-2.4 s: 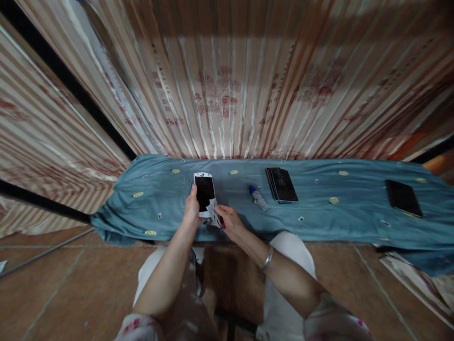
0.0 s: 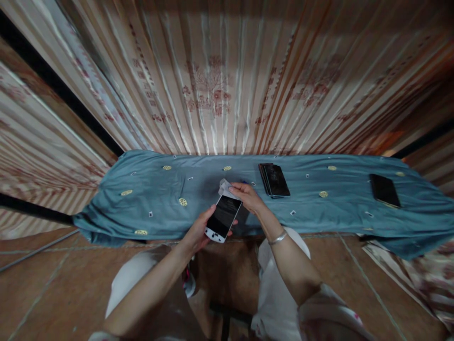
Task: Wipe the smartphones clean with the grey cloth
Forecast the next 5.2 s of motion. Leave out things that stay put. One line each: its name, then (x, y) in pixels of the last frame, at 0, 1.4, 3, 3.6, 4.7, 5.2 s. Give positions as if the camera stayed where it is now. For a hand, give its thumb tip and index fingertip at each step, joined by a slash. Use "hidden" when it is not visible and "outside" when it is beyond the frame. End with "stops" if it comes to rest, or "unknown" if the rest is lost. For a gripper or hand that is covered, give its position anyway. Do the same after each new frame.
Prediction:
white smartphone: (223, 217) (217, 200) hidden (211, 194) (223, 193) (221, 193)
grey cloth: (226, 189) (219, 184) (220, 180) (210, 200) (229, 187) (229, 192)
left hand: (217, 207)/(229, 207) (206, 192)/(224, 191) unknown
right hand: (226, 189)/(224, 188) (222, 193)/(217, 178) (222, 193)/(215, 178) (215, 213)/(203, 201) (228, 187)/(225, 187) (227, 193)/(225, 194)

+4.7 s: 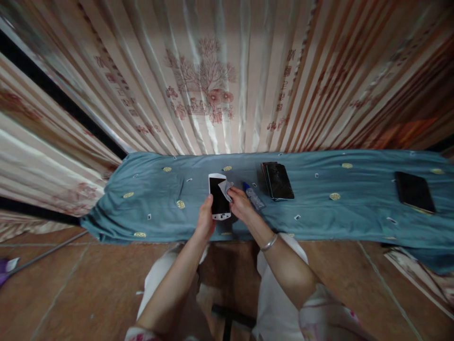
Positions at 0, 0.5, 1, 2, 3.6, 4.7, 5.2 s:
white smartphone: (219, 196) (217, 196) (212, 202) (221, 216) (221, 210) (213, 198) (218, 199)
grey cloth: (226, 189) (225, 195) (217, 197) (213, 188) (222, 188) (212, 209) (230, 197)
left hand: (214, 193)/(219, 192) (211, 194)/(208, 184) (210, 194)/(220, 191) (216, 201)/(224, 198) (214, 197)/(224, 195) (201, 190)/(221, 190) (209, 192)/(223, 189)
right hand: (225, 190)/(222, 190) (222, 196)/(222, 197) (216, 203)/(211, 191) (221, 199)/(211, 185) (226, 197)/(219, 184) (219, 216)/(208, 205) (235, 194)/(231, 196)

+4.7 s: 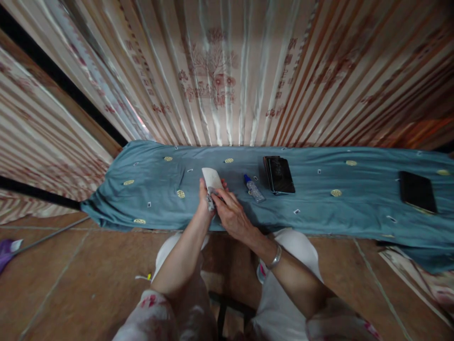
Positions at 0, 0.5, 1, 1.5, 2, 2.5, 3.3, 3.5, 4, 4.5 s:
white smartphone: (214, 189) (218, 190) (222, 194) (219, 198) (213, 197) (207, 188) (218, 199) (216, 199) (206, 190) (204, 190)
grey cloth: (211, 199) (230, 188) (215, 192) (227, 176) (211, 186) (202, 197) (220, 175) (223, 176) (215, 183) (215, 191)
left hand: (202, 180)/(221, 181) (209, 182)/(224, 180) (209, 185)/(224, 180) (212, 187)/(229, 189) (205, 186)/(219, 183) (196, 181)/(215, 181) (216, 187)/(226, 190) (212, 186)/(224, 187) (200, 182)/(212, 179) (198, 181)/(213, 181)
right hand: (218, 206)/(208, 195) (236, 185)/(231, 187) (220, 199)/(211, 188) (230, 185)/(224, 173) (216, 198)/(209, 185) (210, 209)/(198, 196) (224, 183)/(220, 173) (226, 181)/(221, 173) (216, 192)/(212, 183) (217, 199)/(211, 191)

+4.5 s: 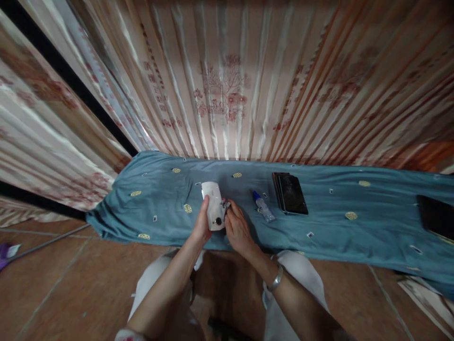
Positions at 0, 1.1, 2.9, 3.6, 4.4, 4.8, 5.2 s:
white smartphone: (214, 206) (221, 219) (229, 204) (221, 203) (223, 208) (230, 218) (230, 212)
grey cloth: (225, 207) (221, 195) hidden (220, 209) (217, 208) (230, 197) (237, 193)
left hand: (208, 196)/(223, 196) (214, 207)/(234, 211) (217, 197)/(216, 191) (214, 199)/(230, 201) (208, 200)/(230, 200) (220, 203)/(235, 199) (226, 202)/(236, 201)
right hand: (227, 216)/(220, 206) (230, 206)/(221, 190) (234, 207)/(230, 208) (224, 223)/(215, 211) (223, 225)/(212, 208) (231, 212)/(224, 196) (237, 202)/(236, 187)

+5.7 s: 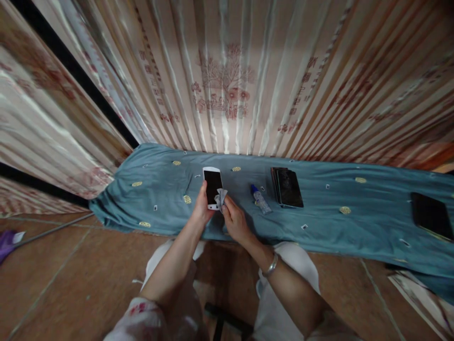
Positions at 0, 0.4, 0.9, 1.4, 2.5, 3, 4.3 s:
white smartphone: (214, 189) (215, 190) (233, 201) (229, 189) (295, 187) stops
grey cloth: (221, 198) (216, 202) (235, 184) (240, 217) (300, 211) (306, 208) (281, 205)
left hand: (207, 181)/(219, 181) (206, 184)/(223, 183) (226, 191)/(238, 190) (220, 183)/(234, 182) (287, 203)/(284, 193) (283, 206)/(285, 192) (271, 207)/(271, 193)
right hand: (224, 207)/(219, 192) (219, 214)/(212, 199) (236, 191)/(233, 180) (240, 197)/(237, 204) (306, 197)/(299, 201) (300, 197)/(301, 206) (284, 199)/(279, 198)

